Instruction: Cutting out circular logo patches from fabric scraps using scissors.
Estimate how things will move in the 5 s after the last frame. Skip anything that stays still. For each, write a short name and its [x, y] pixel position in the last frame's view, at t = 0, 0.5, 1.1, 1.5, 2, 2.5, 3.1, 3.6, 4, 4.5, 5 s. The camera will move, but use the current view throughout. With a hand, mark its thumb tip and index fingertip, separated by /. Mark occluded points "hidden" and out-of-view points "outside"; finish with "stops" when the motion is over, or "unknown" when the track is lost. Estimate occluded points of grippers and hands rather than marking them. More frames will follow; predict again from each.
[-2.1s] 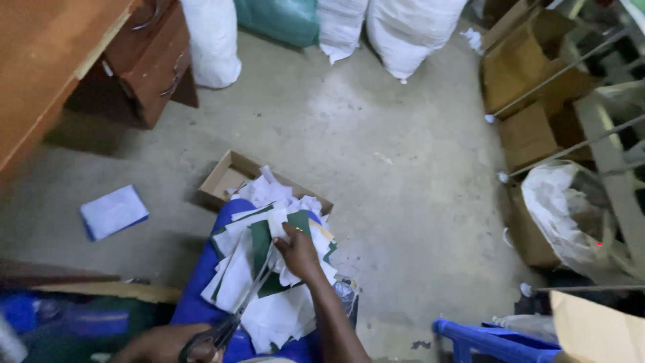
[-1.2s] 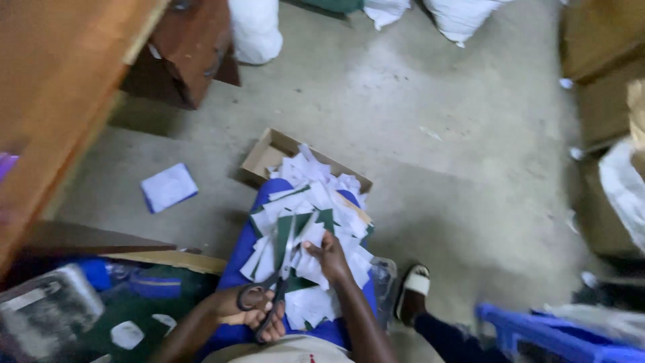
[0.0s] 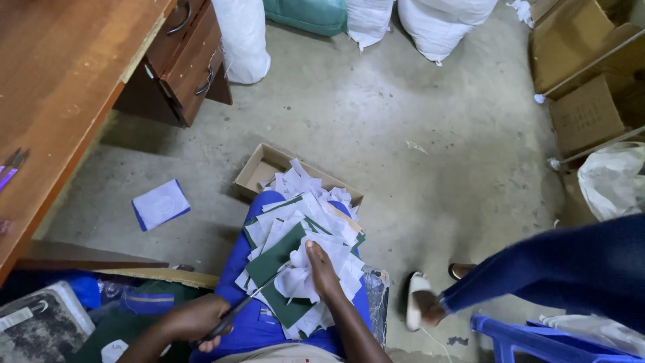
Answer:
large black-handled scissors: [238, 309] [258, 311] [270, 291] [268, 287] [256, 287] [251, 241] [183, 248] [256, 247] [270, 249] [251, 250] [255, 249]
green fabric square with logo and white backing: [288, 270] [298, 282] [286, 257] [282, 259] [278, 267] [281, 272] [140, 326] stops
bunch of white backing offcuts: hidden hidden hidden hidden hidden [311, 283] [311, 258] [287, 269] [285, 271] [284, 274] [291, 271]
left hand: [231, 329]/[226, 338] [233, 352]/[234, 355] [264, 326]/[270, 335] [266, 320]/[271, 330] [253, 313]/[256, 328] [257, 266]/[250, 256] [175, 279]/[176, 278] [256, 283]/[247, 273] [260, 281]/[248, 267] [261, 278]/[254, 276] [268, 279]/[267, 272]
right hand: [310, 242]/[307, 236] [307, 256]/[300, 253] [293, 241]/[302, 231] [286, 246]/[296, 232] [288, 262]/[299, 248] [311, 266]/[321, 250] [301, 262]/[299, 264] [269, 280]/[279, 277] [252, 293]/[262, 281] [264, 280]/[266, 275] [249, 305]/[272, 278]

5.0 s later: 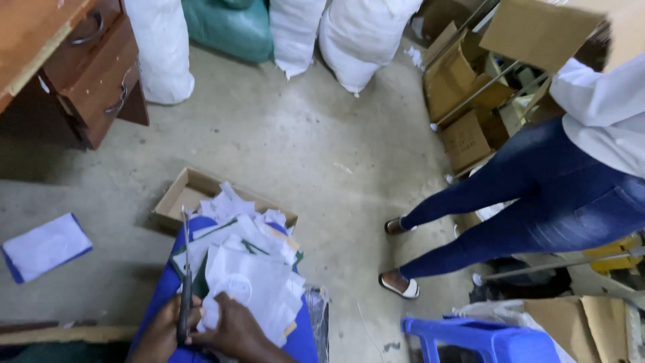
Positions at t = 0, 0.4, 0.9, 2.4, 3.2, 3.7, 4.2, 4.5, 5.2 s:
large black-handled scissors: [187, 280] [185, 278] [190, 278] [198, 343] [217, 316] [217, 322] [220, 306] [216, 304] [169, 334]
green fabric square with logo and white backing: [238, 290] [237, 288] [238, 284] [241, 286] [243, 283] [240, 282] [234, 283] [231, 282] [220, 287]
left hand: [204, 311]/[202, 305] [202, 313]/[201, 311] [206, 316]/[204, 308] outside [216, 345]/[218, 362] [213, 354]/outside [219, 332]/[229, 346] [220, 331]/[229, 340] [153, 362]/outside
right hand: [187, 341]/[211, 308] [221, 302]/[225, 303] [199, 318]/[217, 305] [247, 262]/[251, 263] [250, 262]/[249, 254] [245, 264]/[247, 256] [239, 276]/[257, 257] [235, 278]/[246, 259] [237, 258]/[235, 277]

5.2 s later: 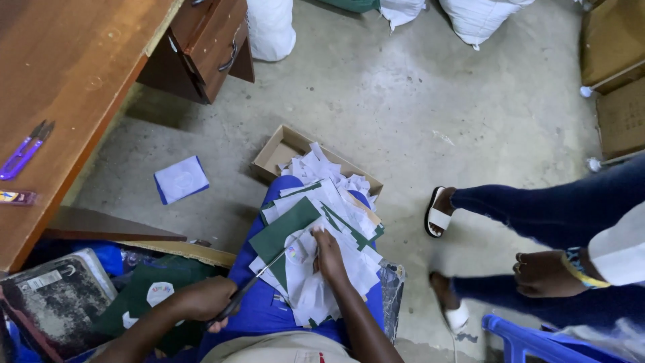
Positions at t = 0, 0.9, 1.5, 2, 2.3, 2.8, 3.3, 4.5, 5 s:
large black-handled scissors: [252, 280] [277, 275] [271, 282] [255, 297] [273, 279] [279, 273] [270, 289] [274, 284] [295, 268]
green fabric square with logo and white backing: [297, 250] [250, 256] [270, 257] [268, 277] [270, 259] [277, 261] [281, 278] [284, 275] [298, 247]
left hand: [239, 302]/[237, 316] [269, 298]/[277, 318] [258, 302]/[259, 322] [238, 331]/[231, 337] [258, 302]/[271, 321] [270, 301]/[282, 314] [256, 320]/[249, 330] [261, 307]/[265, 326] [287, 303]/[300, 313]
right hand: [316, 225]/[312, 243] [291, 236]/[289, 231] [300, 251]/[299, 246] [302, 230]/[318, 252] [298, 236]/[293, 229] [296, 233]/[305, 249] [320, 262]/[313, 247] [306, 242]/[315, 252] [315, 261]/[313, 258]

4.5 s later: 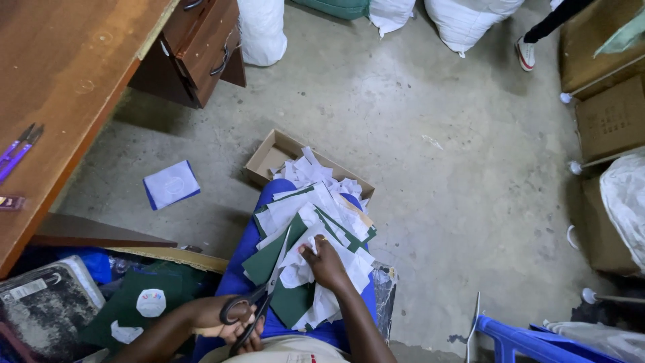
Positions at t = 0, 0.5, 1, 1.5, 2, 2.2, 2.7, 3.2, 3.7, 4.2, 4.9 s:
large black-handled scissors: [270, 285] [291, 269] [289, 267] [270, 251] [244, 237] [217, 238] [158, 252] [264, 209] [268, 220] [260, 219] [267, 250]
green fabric square with logo and white backing: [288, 270] [303, 242] [304, 248] [298, 256] [285, 262] [253, 274] [135, 329] stops
green fabric square with logo and white backing: hidden hidden hidden hidden hidden [302, 292] [302, 292] [318, 282] [294, 300] [258, 305] [261, 294]
bunch of white backing offcuts: hidden hidden hidden [314, 278] [333, 291] [340, 296] [323, 299] [309, 309] [310, 310] [308, 312] [307, 318]
left hand: [257, 309]/[261, 328] [284, 304]/[296, 314] [289, 297]/[298, 306] [273, 277]/[274, 287] [260, 255]/[257, 232] [220, 276]/[222, 265] [152, 282]/[147, 284] [256, 238]/[249, 220] [258, 252]/[260, 228] [257, 251]/[257, 239] [273, 272]/[274, 265]
right hand: [301, 244]/[311, 253] [310, 262]/[308, 259] [303, 260]/[314, 274] [307, 272]/[300, 261] [338, 267]/[340, 266] [343, 280]/[355, 266] [309, 265]/[313, 264] [289, 274]/[291, 275] [293, 269]/[294, 273] [289, 272]/[293, 274] [281, 263]/[288, 279]

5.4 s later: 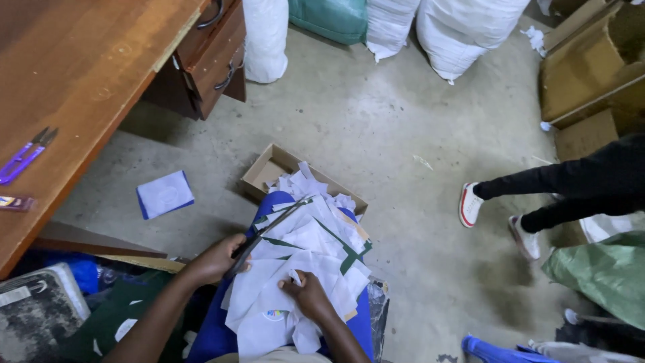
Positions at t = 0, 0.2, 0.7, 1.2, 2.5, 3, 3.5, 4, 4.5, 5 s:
large black-handled scissors: [256, 238] [269, 242] [281, 236] [299, 242] [245, 324] [255, 313] [252, 315] [266, 298] [263, 295] [266, 288]
green fabric square with logo and white backing: [274, 311] [281, 309] [331, 251] [343, 253] [323, 278] [320, 277] [307, 269] [312, 263] [324, 262] [310, 265]
bunch of white backing offcuts: [305, 328] [309, 330] [319, 314] [311, 320] [307, 319] [304, 320] [301, 319] [313, 319] [323, 316] [321, 325]
left hand: [251, 267]/[253, 251] [265, 272]/[262, 264] [278, 267]/[275, 265] [297, 273]/[299, 261] [227, 360]/outside [242, 346]/[241, 358] [240, 351]/[240, 359] [261, 334]/[260, 348] [261, 326]/[258, 340] [266, 316]/[266, 332]
right hand: [279, 281]/[284, 286] [289, 272]/[289, 282] [296, 261]/[296, 269] [295, 259]/[300, 271] [305, 262]/[300, 264] [304, 261]/[305, 272] [297, 266]/[306, 274] [296, 265]/[308, 256] [293, 261]/[299, 269] [289, 273]/[295, 263]

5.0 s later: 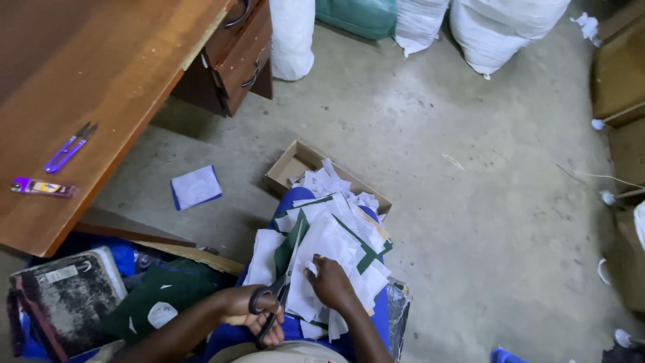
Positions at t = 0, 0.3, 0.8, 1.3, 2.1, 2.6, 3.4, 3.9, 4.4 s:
large black-handled scissors: [283, 281] [275, 280] [284, 297] [303, 282] [278, 280] [269, 292] [276, 289] [254, 307] [292, 284]
green fabric square with logo and white backing: [314, 260] [310, 260] [308, 272] [310, 254] [297, 262] [292, 273] [289, 277] [288, 286] [303, 266]
bunch of white backing offcuts: [337, 321] [334, 321] [331, 321] [322, 294] [309, 255] [315, 258] [309, 263] [318, 261] [326, 258]
left hand: [282, 309]/[282, 323] [266, 306]/[263, 324] [278, 328]/[270, 333] [298, 317]/[308, 325] [268, 308]/[275, 324] [259, 319]/[262, 332] [269, 318]/[266, 335] [238, 335]/[231, 342] [285, 308]/[295, 327]
right hand: [306, 268]/[313, 258] [313, 292]/[301, 278] [326, 246]/[309, 261] [308, 246]/[315, 237] [297, 250]/[298, 258] [303, 261]/[308, 258] [304, 272]/[305, 270] [297, 257]/[316, 277] [313, 250]/[323, 268]

